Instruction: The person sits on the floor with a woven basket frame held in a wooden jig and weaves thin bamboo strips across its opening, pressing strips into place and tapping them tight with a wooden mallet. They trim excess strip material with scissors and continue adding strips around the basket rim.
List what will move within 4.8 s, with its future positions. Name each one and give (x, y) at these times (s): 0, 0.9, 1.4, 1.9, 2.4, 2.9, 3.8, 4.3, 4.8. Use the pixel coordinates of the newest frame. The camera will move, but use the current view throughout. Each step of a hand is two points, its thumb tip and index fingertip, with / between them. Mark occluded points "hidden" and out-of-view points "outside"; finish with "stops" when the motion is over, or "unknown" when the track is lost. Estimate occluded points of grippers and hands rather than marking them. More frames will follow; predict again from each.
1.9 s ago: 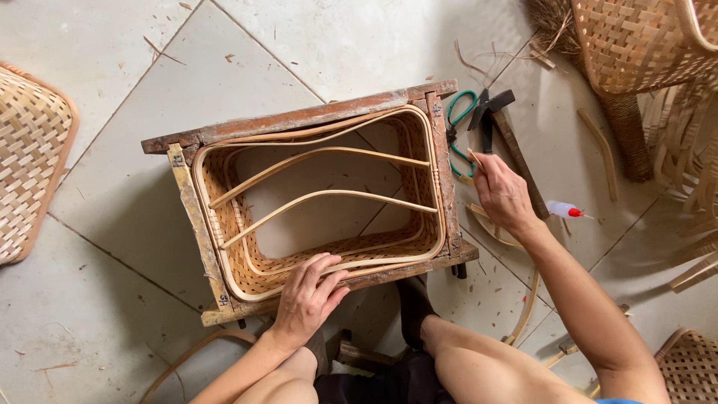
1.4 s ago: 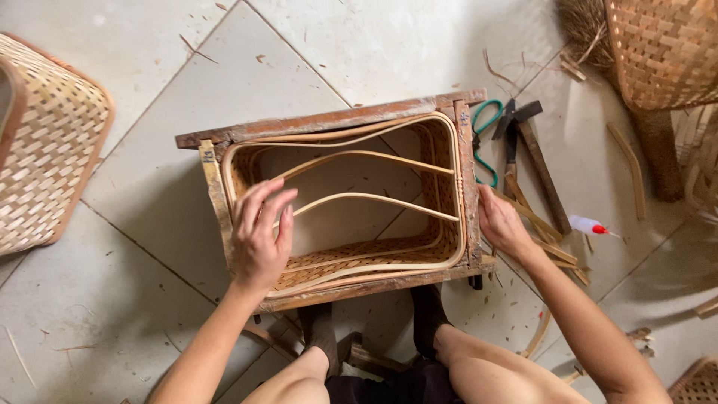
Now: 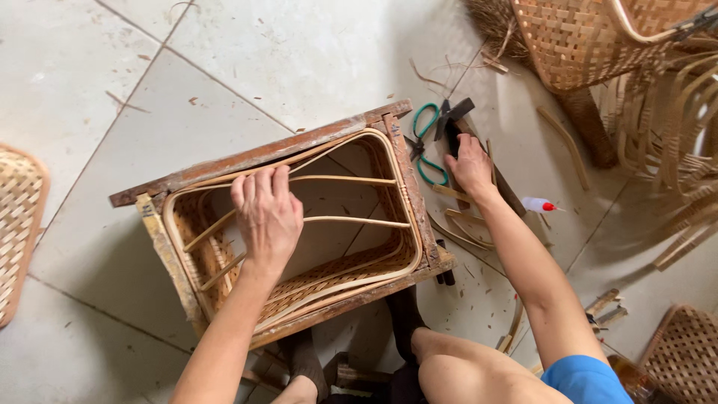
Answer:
knife with wooden handle: (462, 159) (450, 188) (295, 154) (257, 142) (268, 143) (311, 137) (307, 139) (373, 121) (392, 114)
left hand: (286, 194)/(280, 167) (297, 174)/(294, 153) (310, 177)/(307, 171) (308, 168)/(309, 164) (314, 170)/(311, 166) (312, 172)/(301, 156) (306, 178)/(296, 159) (304, 175)/(296, 149) (290, 184)/(295, 154)
right hand: (443, 149)/(457, 129) (448, 181)/(445, 179) (284, 165)/(256, 155) (243, 147)/(238, 142) (255, 146)/(251, 137) (290, 141)/(287, 129) (297, 138)/(280, 129) (343, 124)/(344, 115) (357, 122)/(360, 113)

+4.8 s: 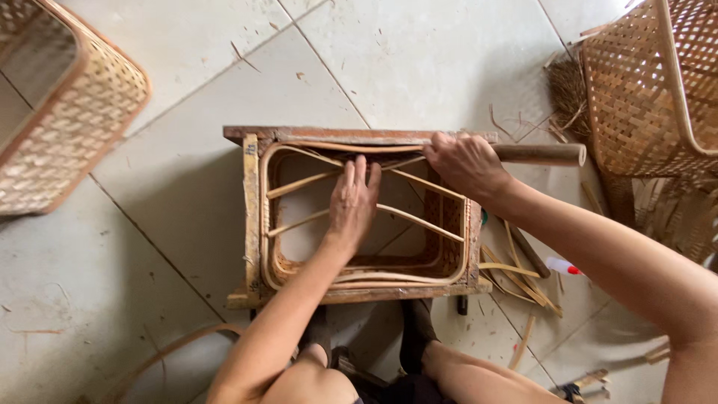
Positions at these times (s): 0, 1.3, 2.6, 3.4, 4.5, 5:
wooden jig with woven basket frame: (365, 215) (365, 215) (365, 215) (359, 98) (381, 193) (375, 217)
knife with wooden handle: (482, 153) (526, 144) (443, 332) (451, 96) (502, 168) (481, 185)
left hand: (355, 184)/(372, 159) (358, 185)/(368, 169) (303, 171)/(300, 125) (295, 213)/(284, 210) (329, 279)/(328, 246) (349, 193)/(360, 164)
right hand: (434, 150)/(438, 144) (477, 153)/(467, 148) (427, 335)/(422, 308) (427, 93)/(424, 75) (460, 152)/(453, 125) (424, 169)/(435, 136)

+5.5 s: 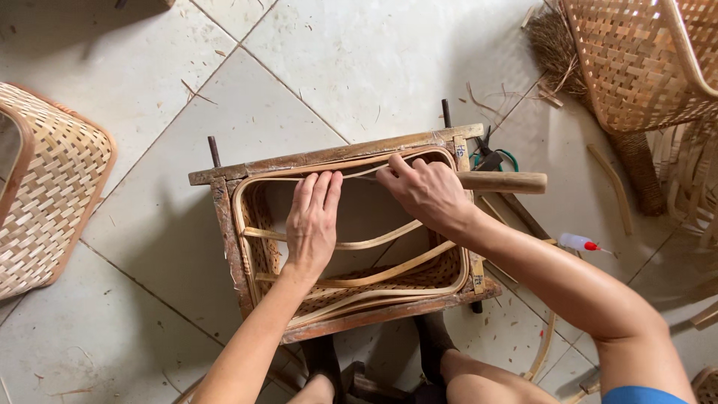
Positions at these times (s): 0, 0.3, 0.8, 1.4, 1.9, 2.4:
knife with wooden handle: (449, 180) (445, 174) (425, 151) (367, 152) (339, 148) (358, 147)
left hand: (322, 203)/(335, 172) (322, 202)/(335, 171) (322, 193)/(336, 166) (351, 187)/(339, 160) (355, 190)/(351, 181) (353, 190)/(341, 173)
right hand: (399, 183)/(390, 167) (399, 175)/(390, 162) (387, 159)/(396, 159) (318, 163)/(306, 147) (300, 155)/(296, 149) (323, 154)/(314, 144)

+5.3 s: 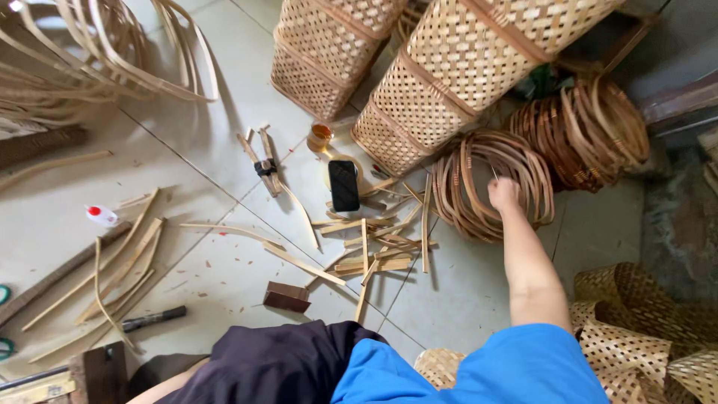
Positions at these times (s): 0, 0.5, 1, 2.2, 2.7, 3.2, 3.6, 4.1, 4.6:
knife with wooden handle: (500, 185) (490, 179) (479, 173) outside outside outside outside outside outside
pair of reddish bamboo rim hoops: (491, 185) (495, 182) (459, 180) outside stops
right hand: (481, 174)/(485, 173) (462, 202)/(469, 198) (479, 196)/(482, 187) outside outside outside outside outside outside

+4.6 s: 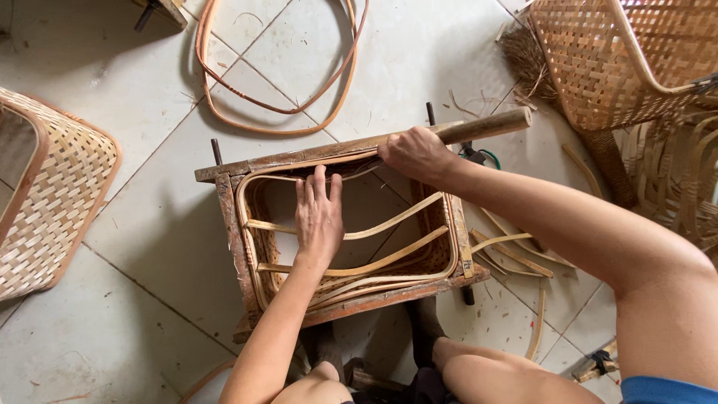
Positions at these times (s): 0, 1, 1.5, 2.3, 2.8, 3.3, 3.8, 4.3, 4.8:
wooden jig with woven basket frame: (346, 233) (346, 233) (346, 233) (328, 239) (326, 239) (329, 237) (332, 236) (342, 229) (331, 179)
knife with wooden handle: (432, 138) (429, 146) (426, 134) (493, 167) (534, 170) stops
left hand: (317, 208)/(332, 173) (325, 209)/(330, 183) (321, 206)/(326, 182) (381, 322)/(379, 285) (377, 322)/(380, 288) (389, 309)/(381, 288) (384, 318)/(383, 286) (341, 347)/(351, 336) (308, 286)/(309, 282)
right hand: (392, 146)/(404, 148) (396, 163)/(401, 159) (400, 142)/(406, 142) (473, 185)/(477, 167) (445, 290)/(441, 284) (440, 290)/(444, 284) (443, 290)/(443, 285) (454, 159)/(453, 127) (454, 119)/(455, 104)

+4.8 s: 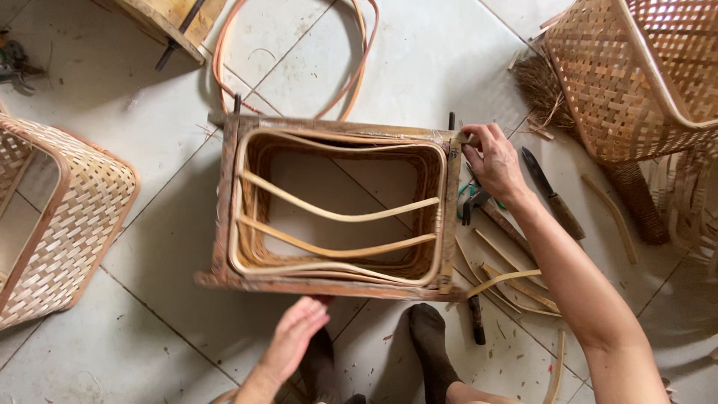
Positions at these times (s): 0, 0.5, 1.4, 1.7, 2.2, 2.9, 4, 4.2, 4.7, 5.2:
wooden jig with woven basket frame: (339, 208) (294, 183) (236, 191) (293, 236) (327, 254) (335, 261) (342, 256) stops
short curved bamboo strip: (497, 279) (497, 279) (497, 279) (497, 279) (497, 279) (522, 284) (431, 267) (431, 265) stops
left hand: (314, 315)/(314, 311) (229, 220)/(215, 195) (246, 320)/(247, 269) (258, 338)/(263, 297) (364, 349)/(377, 310) (383, 352)/(387, 318) (389, 336)/(385, 324) (406, 304)/(390, 275) (383, 195)/(377, 178) (384, 191)/(376, 179)
right hand: (466, 148)/(466, 132) (420, 265)/(428, 255) (366, 203)/(340, 187) (406, 309)/(402, 295) (487, 299)/(484, 287) (477, 304)/(473, 299) (427, 188)/(421, 198) (421, 189)/(420, 197) (410, 192)/(416, 199) (406, 200)/(408, 200)

